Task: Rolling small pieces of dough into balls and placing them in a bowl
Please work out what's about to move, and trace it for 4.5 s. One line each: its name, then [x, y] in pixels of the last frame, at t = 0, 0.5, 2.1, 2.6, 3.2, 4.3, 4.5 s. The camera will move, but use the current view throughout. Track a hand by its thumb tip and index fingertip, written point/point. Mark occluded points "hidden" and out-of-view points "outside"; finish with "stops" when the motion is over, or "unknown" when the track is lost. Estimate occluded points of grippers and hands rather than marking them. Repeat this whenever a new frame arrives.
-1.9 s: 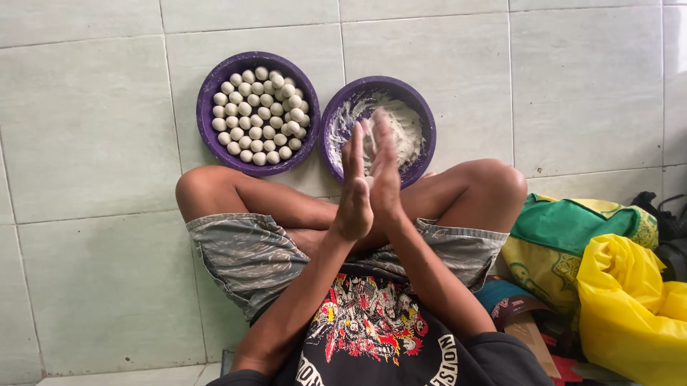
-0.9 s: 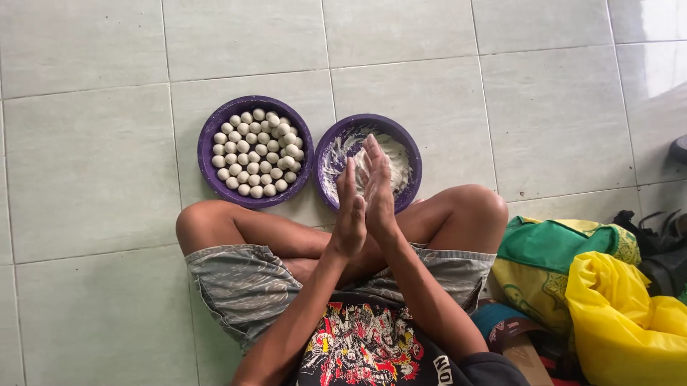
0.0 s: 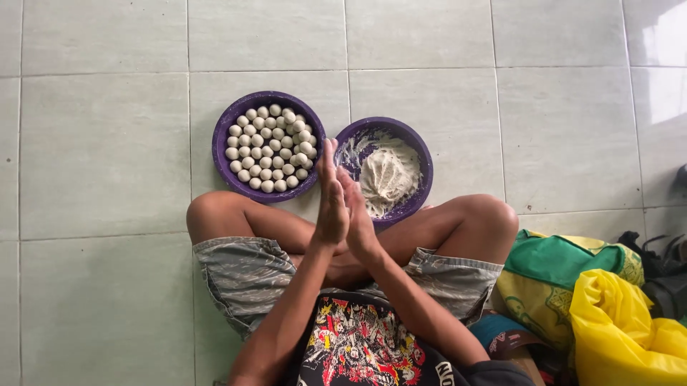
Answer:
small white dough ball: [347, 209] [353, 208] [372, 205] [369, 206] [364, 208] [300, 175] [297, 169]
right hand: [357, 173]/[339, 150] [363, 170]/[349, 151] [379, 168]/[365, 145] [391, 176]/[372, 152] [379, 168]/[361, 146] [291, 181]/[303, 167] [294, 183]/[305, 166]

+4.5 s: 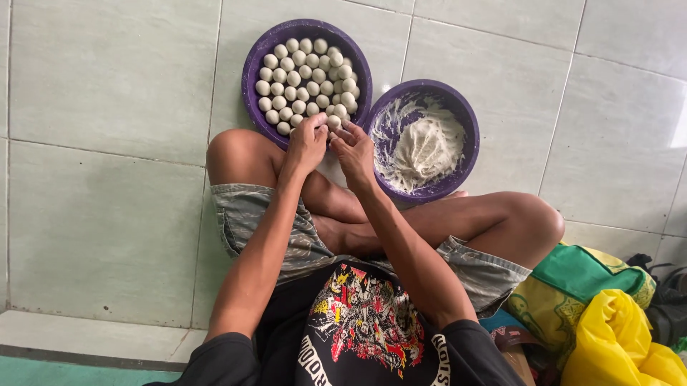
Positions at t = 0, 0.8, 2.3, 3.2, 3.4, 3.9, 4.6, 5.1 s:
small white dough ball: hidden hidden hidden hidden hidden [440, 148] [416, 164] [412, 158]
left hand: [324, 125]/[326, 117] [386, 162]/[374, 172] [385, 161]/[374, 172] [376, 159]/[367, 170] [379, 159]/[368, 170] [385, 160]/[364, 150] [419, 169]/[421, 161] [415, 160]/[410, 162]
right hand: [330, 137]/[343, 120] [413, 171]/[424, 139] [417, 173]/[417, 164] [436, 155]/[434, 156] [423, 173]/[427, 168] [439, 152]/[438, 142] [482, 131]/[460, 142] [471, 135]/[455, 148]

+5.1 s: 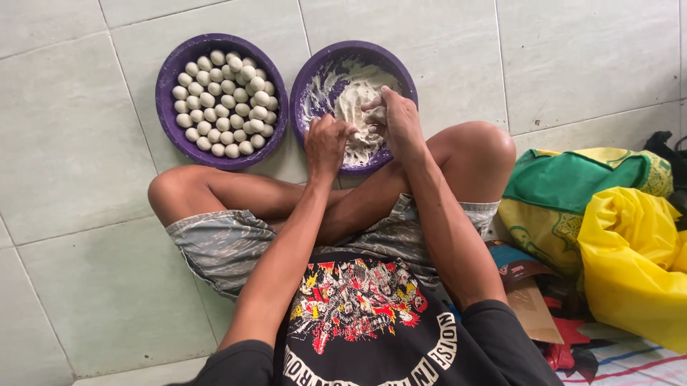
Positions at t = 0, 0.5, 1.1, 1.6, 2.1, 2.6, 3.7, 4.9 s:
small white dough ball: [349, 130] [335, 134] [318, 130] [313, 159] [307, 163] [323, 168] [316, 186] [308, 183]
left hand: [352, 131]/[349, 134] [341, 132]/[338, 135] [321, 129]/[329, 126] [306, 134]/[314, 102] [304, 139]/[307, 94] [312, 167]/[306, 112] [281, 194]/[280, 116] [245, 180]/[250, 99]
right hand: [382, 86]/[373, 106] [363, 101]/[358, 99] [349, 126]/[347, 87] [306, 143]/[297, 118] [316, 142]/[303, 108] [332, 128]/[325, 95] [340, 130]/[323, 78] [318, 144]/[318, 102]

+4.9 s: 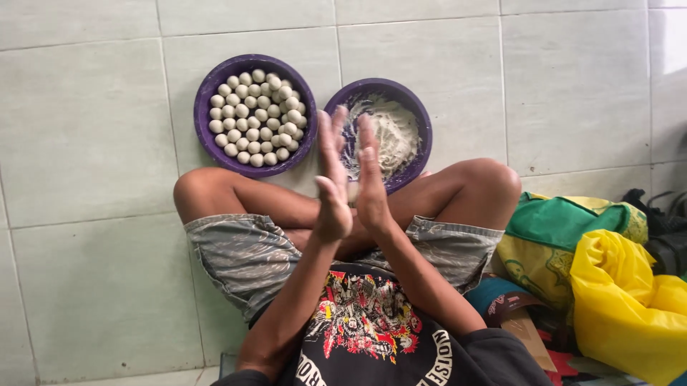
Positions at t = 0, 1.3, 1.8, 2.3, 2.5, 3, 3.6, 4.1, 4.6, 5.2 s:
small white dough ball: [352, 191] [344, 197] [342, 188] [363, 193] [343, 195] [364, 200] [362, 191] [369, 191] [378, 194] [366, 180]
left hand: [311, 177]/[316, 111] [331, 162]/[331, 121] [326, 153]/[326, 106] [345, 176]/[347, 123] [329, 160]/[329, 110] [342, 167]/[343, 120] [342, 153]/[343, 103] [349, 166]/[351, 112] [351, 171]/[356, 113] [332, 162]/[337, 102]
right hand: [365, 158]/[364, 123] [353, 145]/[341, 110] [355, 148]/[342, 113] [365, 133]/[352, 104] [351, 149]/[341, 117] [373, 138]/[361, 106] [373, 142]/[359, 112] [384, 147]/[367, 121] [398, 145]/[383, 120] [379, 149]/[360, 124]

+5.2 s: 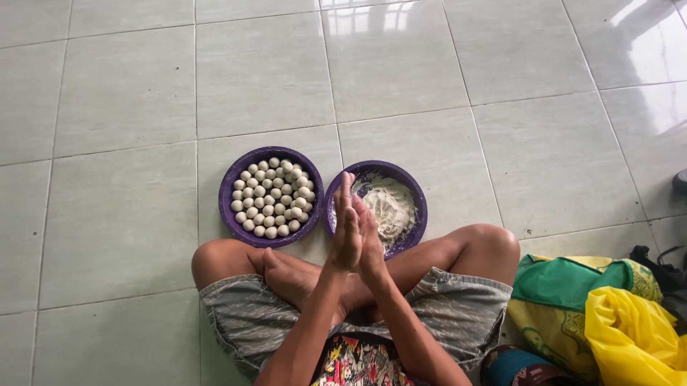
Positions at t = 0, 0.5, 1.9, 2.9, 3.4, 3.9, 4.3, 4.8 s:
small white dough ball: [359, 231] [342, 181] [226, 195] [242, 196] [281, 172] stops
left hand: [332, 221]/[336, 175] [326, 210]/[333, 165] [280, 204]/[281, 206] [289, 214]/[289, 218] [301, 216]/[300, 217] [321, 213]/[311, 208] [327, 217]/[317, 212] [345, 246]/[343, 229]
right hand: [374, 211]/[358, 193] [388, 198]/[369, 174] [293, 224]/[298, 209] [310, 221]/[311, 207] [334, 219]/[330, 210] [335, 239]/[338, 220] [343, 230]/[343, 215] [369, 213]/[374, 203]

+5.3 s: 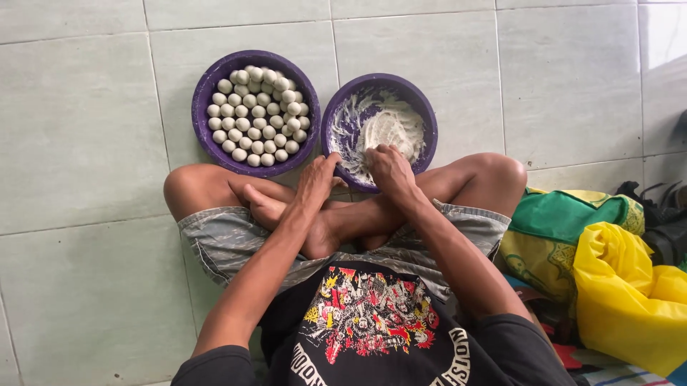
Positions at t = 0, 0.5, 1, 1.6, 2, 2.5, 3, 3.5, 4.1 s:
left hand: [343, 183]/[340, 162] [346, 182]/[343, 161] [346, 183]/[343, 162] [348, 183]/[345, 162] [346, 183]/[343, 164] [347, 183]/[343, 163] [349, 183]/[344, 164] [355, 173]/[346, 154] [393, 144]/[392, 135]
right hand: [371, 161]/[370, 160] [376, 158]/[372, 152] [383, 159]/[371, 143] [387, 165]/[378, 140] [384, 132]/[388, 152] [385, 151]/[384, 146] [389, 136]/[387, 136] [401, 129]/[390, 126] [395, 131]/[392, 125]

